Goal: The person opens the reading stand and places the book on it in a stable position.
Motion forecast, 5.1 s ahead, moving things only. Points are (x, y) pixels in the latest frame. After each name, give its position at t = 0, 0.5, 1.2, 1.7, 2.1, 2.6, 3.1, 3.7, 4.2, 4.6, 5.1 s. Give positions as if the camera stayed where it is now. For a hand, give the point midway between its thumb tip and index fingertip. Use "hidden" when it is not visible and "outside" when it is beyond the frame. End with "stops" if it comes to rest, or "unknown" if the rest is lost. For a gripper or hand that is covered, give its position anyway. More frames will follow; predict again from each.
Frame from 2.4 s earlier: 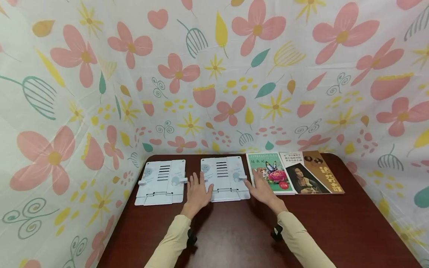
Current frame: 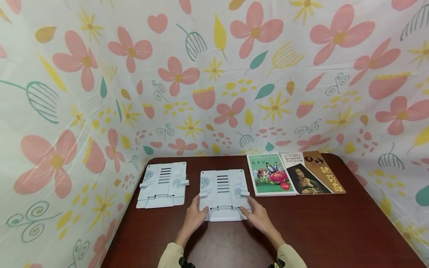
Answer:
left hand: (210, 201) (210, 204) (207, 186) (208, 186) (208, 186) (207, 186) (207, 187) (207, 185) (206, 181) (204, 173) (202, 172)
right hand: (252, 202) (253, 206) (249, 218) (249, 217) (248, 216) (248, 217) (248, 218) (258, 189) (254, 187) (255, 176) (257, 169)

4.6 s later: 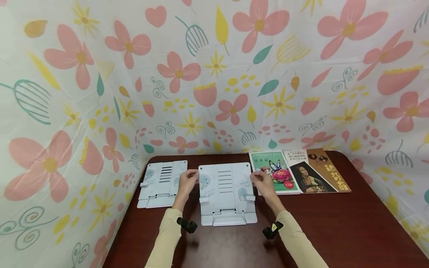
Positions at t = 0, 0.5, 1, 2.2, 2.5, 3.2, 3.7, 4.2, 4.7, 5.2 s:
white folding reading stand: (227, 194) (227, 195) (227, 199) (228, 210) (224, 209) (222, 209) (221, 210) (218, 208) (217, 208) (222, 209)
left hand: (206, 173) (204, 172) (203, 179) (200, 190) (199, 180) (206, 165) (215, 164) (216, 171) (218, 178) (232, 178)
right hand: (258, 176) (260, 168) (264, 176) (268, 200) (260, 209) (234, 219) (218, 220) (247, 215) (249, 216) (250, 215)

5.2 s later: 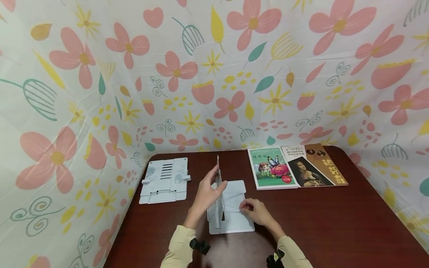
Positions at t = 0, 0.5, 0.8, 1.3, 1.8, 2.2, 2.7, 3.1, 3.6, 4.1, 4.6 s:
white folding reading stand: (221, 203) (228, 202) (230, 203) (229, 200) (229, 199) (228, 198) (227, 197) (223, 194) (222, 188) (220, 180) (218, 172)
left hand: (229, 173) (241, 174) (245, 175) (233, 165) (231, 167) (231, 167) (227, 168) (217, 169) (208, 169) (201, 170) (200, 169)
right hand: (248, 209) (248, 209) (249, 209) (254, 203) (242, 220) (237, 223) (239, 223) (244, 218) (251, 204) (252, 184) (250, 171)

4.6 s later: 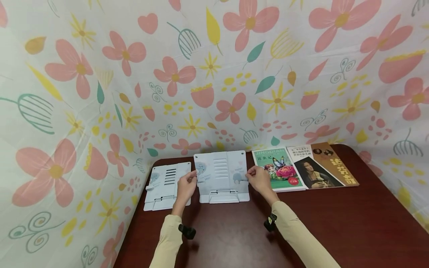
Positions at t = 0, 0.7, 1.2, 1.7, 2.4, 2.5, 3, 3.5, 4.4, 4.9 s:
green book with butterfly cover: (278, 169) (278, 169) (276, 169) (277, 167) (284, 163) (286, 163) (284, 156) (246, 144) (222, 152) (219, 161)
left hand: (203, 173) (234, 174) (272, 184) (269, 176) (281, 170) (281, 171) (260, 163) (228, 151) (210, 164) (209, 173)
right hand: (254, 174) (296, 171) (306, 182) (310, 183) (307, 183) (305, 182) (299, 177) (267, 159) (249, 160) (247, 169)

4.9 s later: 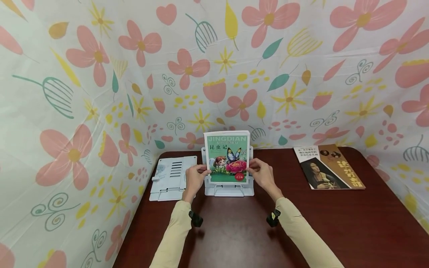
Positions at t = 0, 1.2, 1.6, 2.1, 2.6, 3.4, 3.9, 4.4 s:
white folding reading stand: (229, 183) (228, 172) (237, 168) (252, 164) (264, 160) (269, 157) stops
green book with butterfly cover: (227, 157) (228, 163) (236, 160) (251, 157) (264, 153) (270, 150) stops
left hand: (217, 168) (211, 186) (220, 183) (234, 179) (246, 177) (241, 187) (165, 186) (157, 191)
right hand: (255, 166) (260, 186) (267, 184) (280, 181) (291, 177) (276, 187) (214, 184) (203, 185)

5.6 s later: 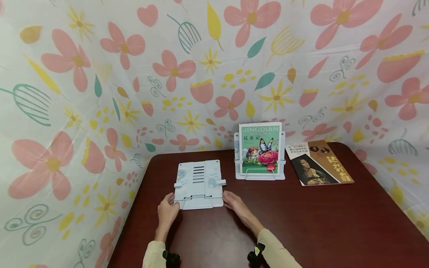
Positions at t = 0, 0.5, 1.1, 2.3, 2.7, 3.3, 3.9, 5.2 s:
white folding reading stand: (198, 184) (210, 190) (212, 193) (212, 195) (212, 195) (212, 195) (211, 192) (210, 204)
left hand: (181, 197) (191, 203) (193, 180) (196, 183) (197, 183) (196, 181) (192, 171) (181, 190)
right hand: (231, 193) (245, 201) (236, 214) (236, 218) (235, 218) (246, 187) (243, 181) (243, 185)

